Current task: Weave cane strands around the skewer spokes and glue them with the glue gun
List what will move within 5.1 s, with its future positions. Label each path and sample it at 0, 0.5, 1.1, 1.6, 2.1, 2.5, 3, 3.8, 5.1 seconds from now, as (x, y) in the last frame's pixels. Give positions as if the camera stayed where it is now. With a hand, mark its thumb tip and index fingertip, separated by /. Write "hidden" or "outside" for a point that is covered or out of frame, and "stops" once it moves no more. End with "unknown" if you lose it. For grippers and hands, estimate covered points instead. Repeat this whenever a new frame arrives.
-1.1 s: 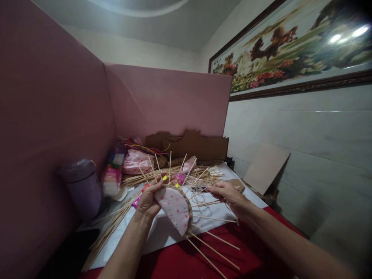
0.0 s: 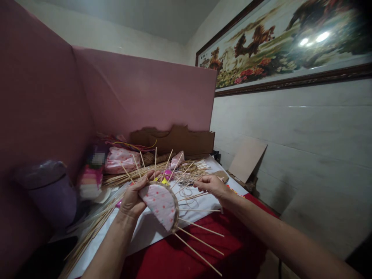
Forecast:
thin tan weaving strand: (186, 187) (186, 187) (186, 187) (186, 186) (186, 187) (186, 186) (186, 187) (188, 187) (190, 194)
right hand: (193, 181)/(196, 188) (193, 182)/(195, 187) (194, 183)/(196, 188) (196, 181)/(197, 186) (195, 182)/(197, 187) (196, 180)/(199, 187) (194, 183)/(198, 189) (197, 183)/(199, 189) (213, 171)/(213, 175)

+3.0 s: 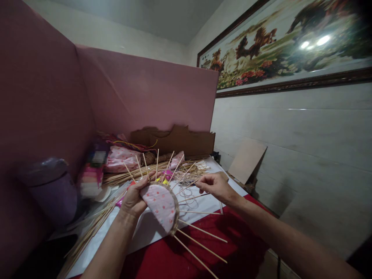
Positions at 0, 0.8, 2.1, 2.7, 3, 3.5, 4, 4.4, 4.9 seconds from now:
floral-patterned glue gun: hidden hidden (221, 186) (223, 186) (225, 180) (221, 184) (235, 175) (206, 186) (200, 185)
thin tan weaving strand: (187, 187) (189, 187) (191, 195) stops
left hand: (151, 179)/(154, 169) (151, 179)/(154, 169) (151, 179)/(155, 170) (151, 179)/(155, 170) (152, 180)/(155, 171) (151, 181)/(156, 171) (153, 182)/(157, 172) (155, 182)/(159, 173) (156, 181)/(161, 173)
right hand: (195, 183)/(198, 189) (197, 184)/(200, 189) (214, 171)/(213, 175) (226, 193)/(224, 187) (226, 186)/(226, 182) (226, 192)/(223, 186) (234, 176)/(230, 179) (203, 199)/(210, 203) (197, 196)/(208, 203)

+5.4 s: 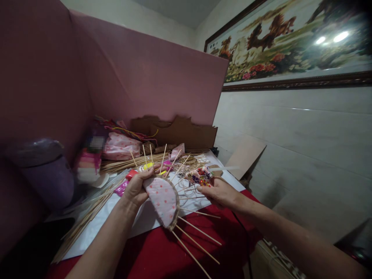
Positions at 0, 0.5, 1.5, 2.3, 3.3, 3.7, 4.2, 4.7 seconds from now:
floral-patterned glue gun: (201, 176) (201, 175) (202, 175) (202, 175) (227, 159) (222, 176) (221, 179) (224, 180)
thin tan weaving strand: (195, 187) (195, 187) (195, 187) (195, 187) (195, 187) (195, 187) (195, 187) (186, 185)
right hand: (197, 187)/(209, 193) (197, 186)/(208, 192) (198, 186)/(209, 191) (198, 186)/(210, 192) (220, 165)/(218, 172) (228, 180)/(223, 174) (216, 171)/(214, 175) (187, 180)/(189, 178)

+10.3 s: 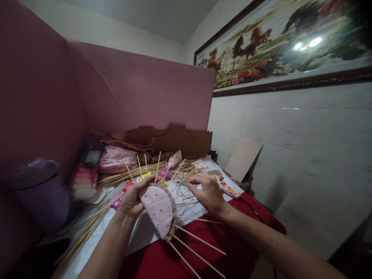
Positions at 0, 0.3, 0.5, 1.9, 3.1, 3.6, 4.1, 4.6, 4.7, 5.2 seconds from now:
pink polka-dot half-round basket with skewer spokes: (159, 210) (157, 209) (157, 208) (155, 202) (152, 198) stops
thin tan weaving strand: (181, 189) (189, 186) (188, 186) (188, 197) (189, 182) (186, 174) (180, 163) (179, 161) (181, 165) (188, 189)
left hand: (150, 181)/(156, 174) (148, 180)/(154, 172) (147, 180)/(153, 172) (142, 179)/(148, 171) (137, 177)/(144, 169) (136, 177)/(143, 167) (133, 175)/(138, 164) (132, 174)/(137, 164) (132, 174)/(139, 164) (136, 175)/(141, 165)
right hand: (188, 183)/(188, 186) (207, 173)/(201, 175) (211, 173)/(203, 173) (206, 199)/(200, 198) (210, 168)/(205, 175) (205, 158)/(200, 162) (195, 147)/(190, 151) (200, 139)/(193, 141) (204, 146)/(198, 149) (205, 182)/(204, 182)

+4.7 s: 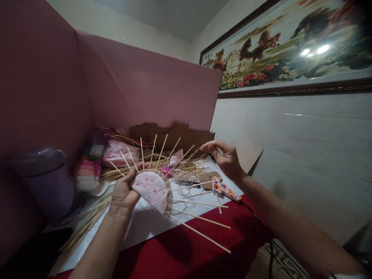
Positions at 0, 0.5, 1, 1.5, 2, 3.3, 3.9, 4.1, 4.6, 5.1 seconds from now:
thin tan weaving strand: (185, 163) (190, 187) (195, 181) (192, 190) (191, 198) stops
right hand: (209, 146)/(203, 148) (208, 181)/(206, 181) (216, 173)/(218, 179) (205, 185)/(208, 193) (205, 195)/(210, 205) (204, 197)/(206, 205) stops

